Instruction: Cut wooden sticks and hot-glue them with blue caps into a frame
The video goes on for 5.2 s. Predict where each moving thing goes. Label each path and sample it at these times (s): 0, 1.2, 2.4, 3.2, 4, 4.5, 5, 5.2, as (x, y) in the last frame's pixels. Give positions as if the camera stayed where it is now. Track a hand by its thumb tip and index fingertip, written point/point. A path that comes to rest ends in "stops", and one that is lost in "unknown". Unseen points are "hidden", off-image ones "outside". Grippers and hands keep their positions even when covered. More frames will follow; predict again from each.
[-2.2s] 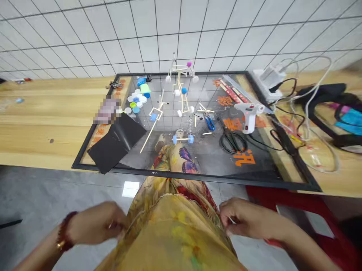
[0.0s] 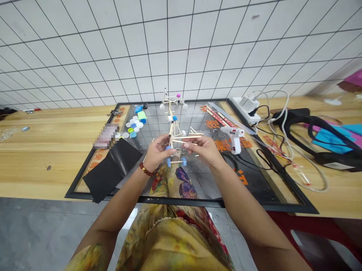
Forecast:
wooden stick frame with one light-blue wheel: (172, 140) (166, 139) (148, 131) stops
left hand: (176, 151)/(173, 135) (168, 146)/(165, 134) (150, 132)/(143, 129) (143, 135)/(142, 128) (140, 134)/(138, 127) (137, 133)/(134, 126) (143, 135)/(143, 129) (150, 142)/(149, 141)
right hand: (183, 145)/(183, 140) (186, 138)/(184, 140) (197, 132)/(197, 132) (175, 145)/(175, 146) (252, 132)/(253, 138) unknown

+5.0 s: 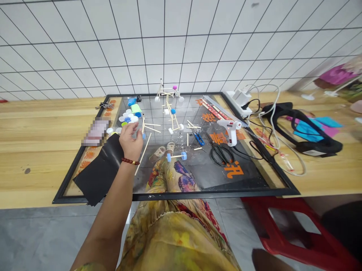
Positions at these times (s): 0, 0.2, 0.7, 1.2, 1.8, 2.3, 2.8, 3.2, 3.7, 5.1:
long wooden stick: (144, 153) (144, 153) (145, 150) (147, 151) (150, 153) (156, 149) (168, 143) (175, 159) (192, 137) (195, 117)
black scissors: (220, 152) (220, 152) (218, 152) (219, 152) (225, 155) (238, 156) (222, 158) (219, 159) (229, 158) (229, 158)
left hand: (140, 130)/(140, 124) (147, 137)/(146, 136) (152, 147)/(145, 151) (150, 149)/(146, 154) (149, 152)/(148, 156) (158, 150)/(159, 148) (157, 153)/(164, 149) (175, 167)/(179, 166) (185, 155)/(195, 153) (172, 119)/(171, 122)
right hand: (247, 229)/(248, 223) (237, 211)/(242, 213) (217, 153)/(224, 155) (219, 154)/(226, 157) (226, 158)/(228, 156) (227, 155)/(233, 154) (224, 162)/(224, 160) (221, 168)/(217, 163) (199, 157)/(197, 163) (196, 140)/(192, 137)

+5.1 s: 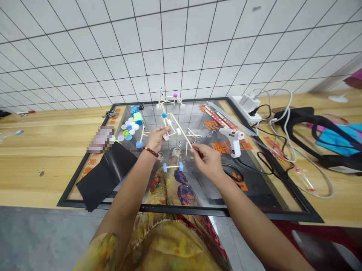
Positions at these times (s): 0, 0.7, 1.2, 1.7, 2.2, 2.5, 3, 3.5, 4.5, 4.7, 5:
long wooden stick: (182, 131) (174, 130) (175, 134) (177, 129) (176, 132) (175, 132) (176, 133) (176, 133) (177, 135) (177, 135) (182, 142)
left hand: (170, 128)/(168, 131) (169, 128)/(169, 129) (172, 131)/(174, 129) (174, 128)/(175, 127) (175, 130)/(176, 130) (175, 130)/(176, 130) (175, 130)/(176, 130) (175, 130)/(176, 131) (178, 130)/(177, 132) stops
right hand: (192, 150)/(188, 147) (189, 154)/(185, 151) (187, 154)/(184, 151) (190, 152)/(187, 150) (190, 152)/(186, 151) (190, 153)/(186, 152) (190, 152)/(187, 151) (189, 152)/(186, 151) (189, 152)/(186, 151) (189, 153)/(185, 151) (193, 143)/(190, 143)

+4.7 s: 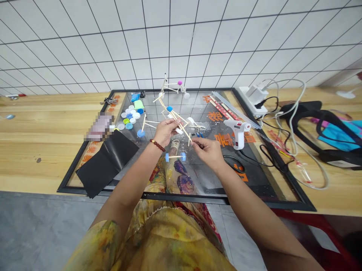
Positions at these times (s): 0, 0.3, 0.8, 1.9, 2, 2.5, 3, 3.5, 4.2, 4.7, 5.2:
long wooden stick: (180, 125) (185, 132) (187, 134) (186, 134) (186, 134) (187, 134) (191, 132) (195, 128) (195, 131) (170, 130) (167, 131)
black scissors: (231, 162) (231, 162) (231, 162) (231, 162) (231, 162) (231, 162) (231, 162) (231, 162) (231, 162) (223, 162) (241, 160)
left hand: (183, 119)/(181, 121) (183, 120)/(181, 122) (186, 121)/(183, 126) (186, 121)/(184, 125) (186, 121)/(184, 125) (186, 121)/(184, 125) (184, 118)/(183, 122) (182, 122)/(183, 121) (198, 129)/(196, 136) (173, 127)/(172, 134) (170, 129)/(169, 136)
right hand: (192, 143)/(188, 142) (197, 133)/(193, 134) (187, 132)/(186, 134) (184, 131)/(185, 134) (184, 131)/(186, 134) (186, 132)/(186, 134) (190, 129)/(190, 132) (195, 127)/(194, 128) (196, 132)/(195, 130) (223, 164)/(222, 160) (222, 162)/(231, 166)

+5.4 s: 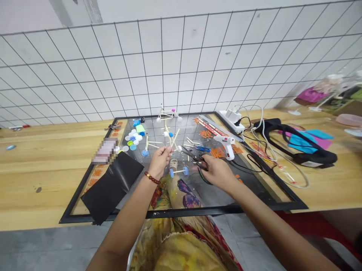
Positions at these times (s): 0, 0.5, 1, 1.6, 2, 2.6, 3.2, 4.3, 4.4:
long wooden stick: (171, 148) (175, 151) (180, 153) (182, 154) (163, 150) (161, 133) (164, 128) (180, 151) (180, 150)
black scissors: (198, 161) (186, 163) (190, 166) (191, 166) (199, 150) (198, 146) (199, 148) (189, 161) (189, 160)
left hand: (174, 147)/(173, 153) (173, 152)/(177, 155) (178, 155)/(181, 160) (182, 155)/(183, 162) (162, 151)/(164, 153) (165, 136)/(163, 142) (168, 134)/(165, 139) (180, 151)/(182, 156) (180, 151)/(182, 157)
right hand: (198, 168)/(204, 168) (177, 164)/(187, 164) (182, 166)/(191, 169) (183, 165)/(191, 166) (191, 152)/(200, 154) (193, 146)/(202, 151) (193, 146)/(201, 150) (182, 162)/(191, 165) (183, 162)/(192, 165)

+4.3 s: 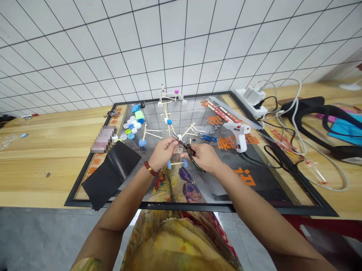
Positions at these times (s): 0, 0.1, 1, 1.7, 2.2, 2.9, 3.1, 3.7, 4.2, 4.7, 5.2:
long wooden stick: (178, 141) (178, 140) (181, 149) (179, 154) (182, 157) (181, 153) (179, 150) (177, 156) (179, 153) (183, 140) (180, 107)
black scissors: (189, 151) (190, 151) (191, 158) (190, 162) (195, 161) (193, 159) (193, 158) (191, 163) (193, 159) (198, 151) (191, 120)
left hand: (178, 142)/(180, 147) (178, 141)/(180, 148) (183, 152)/(181, 157) (177, 158)/(180, 165) (185, 157)/(180, 163) (180, 155)/(180, 160) (177, 154)/(177, 158) (177, 159)/(176, 164) (181, 155)/(178, 160) (184, 139)/(182, 146) (176, 111)/(181, 116)
right hand: (180, 153)/(191, 156) (181, 153)/(192, 156) (182, 159)/(189, 157) (185, 163)/(188, 158) (192, 165)/(194, 162) (190, 164)/(195, 163) (192, 162)/(196, 162) (190, 166)/(194, 165) (192, 161)/(197, 162) (190, 150)/(201, 154) (187, 123)/(191, 123)

